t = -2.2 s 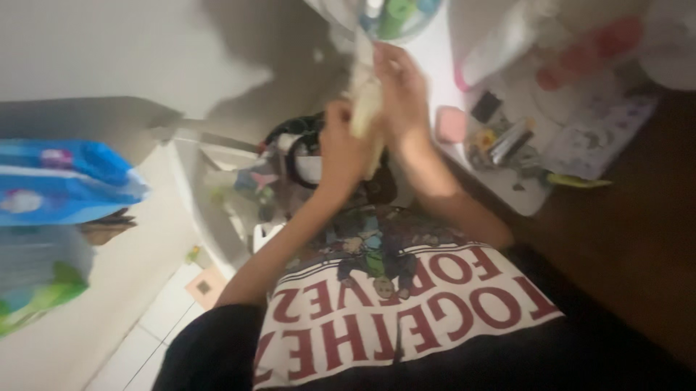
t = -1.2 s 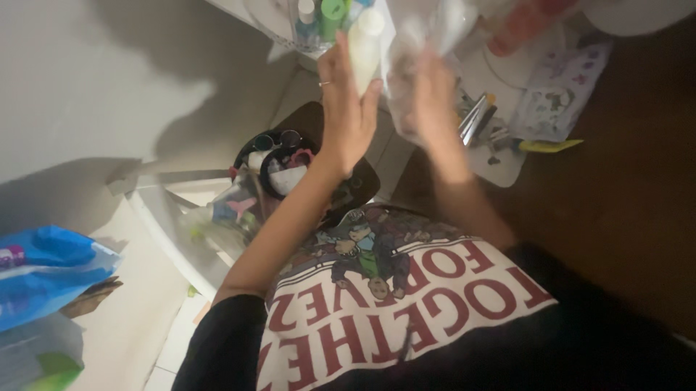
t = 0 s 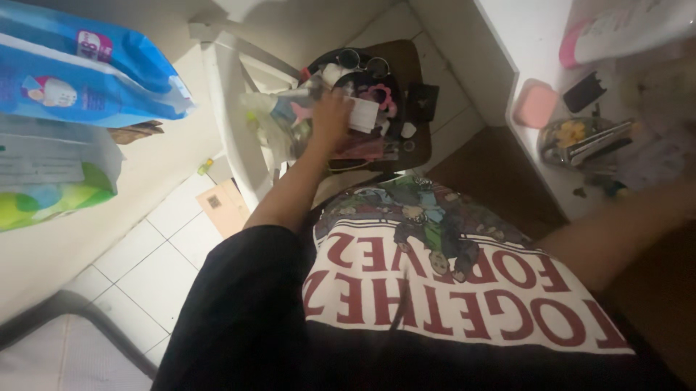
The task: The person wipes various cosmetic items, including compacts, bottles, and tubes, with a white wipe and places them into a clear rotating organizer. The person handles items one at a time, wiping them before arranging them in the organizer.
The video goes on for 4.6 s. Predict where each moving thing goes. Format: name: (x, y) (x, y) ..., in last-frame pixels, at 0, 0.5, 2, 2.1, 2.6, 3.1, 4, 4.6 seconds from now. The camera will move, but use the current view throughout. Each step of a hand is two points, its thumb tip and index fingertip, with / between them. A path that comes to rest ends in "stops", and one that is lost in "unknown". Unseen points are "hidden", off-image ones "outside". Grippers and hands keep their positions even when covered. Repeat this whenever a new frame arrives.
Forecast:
left hand: (346, 106)/(346, 97) (367, 112)/(363, 98) outside outside outside outside (487, 16)/outside (535, 58)/(553, 56)

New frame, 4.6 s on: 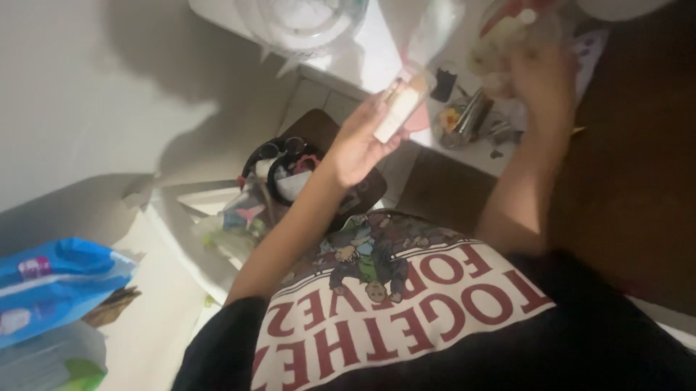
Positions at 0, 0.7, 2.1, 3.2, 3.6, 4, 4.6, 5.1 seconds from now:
pale yellow bottle with white cap: (501, 39) (501, 39) (501, 39) (501, 39) (501, 39) (501, 39) (501, 39) (482, 37)
small clear cosmetic bottle with label: (402, 105) (346, 108) (162, 287) (181, 200) (278, 162) (321, 39) outside outside
white wipe: hidden hidden (285, 194) (233, 169) hidden hidden hidden hidden
left hand: (380, 102)/(399, 91) (365, 128)/(358, 96) (280, 221)/(231, 203) (255, 193)/(198, 172) (324, 163)/(294, 129) (346, 43)/(314, 23) outside (313, 1)/outside
right hand: (509, 53)/(508, 47) (452, 78)/(458, 52) (233, 208)/(212, 205) (263, 197)/(248, 175) (343, 152)/(339, 153) (537, 83)/(539, 56) (507, 49)/(529, 33) (490, 44)/(515, 17)

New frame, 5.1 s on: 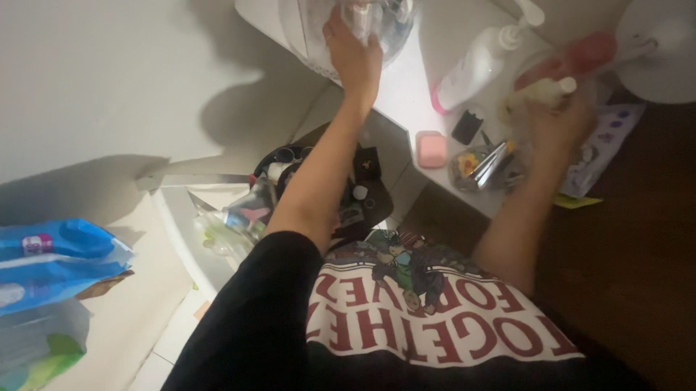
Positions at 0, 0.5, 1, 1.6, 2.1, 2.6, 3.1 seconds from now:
pale yellow bottle with white cap: (535, 98) (574, 105) (410, 38) (378, 27) (419, 84) (606, 128) (598, 121)
left hand: (372, 31)/(340, 3) (366, 63)/(350, 52) (369, 66)/(361, 37) (381, 55)/(360, 32) (403, 92)/(373, 45) (439, 101)/(431, 83) (486, 129)/(479, 99)
right hand: (531, 101)/(560, 81) (541, 110)/(568, 86) (410, 51)/(430, 32) (380, 39)/(397, 12) (425, 98)/(446, 72) (608, 136)/(644, 117) (592, 127)/(637, 107)

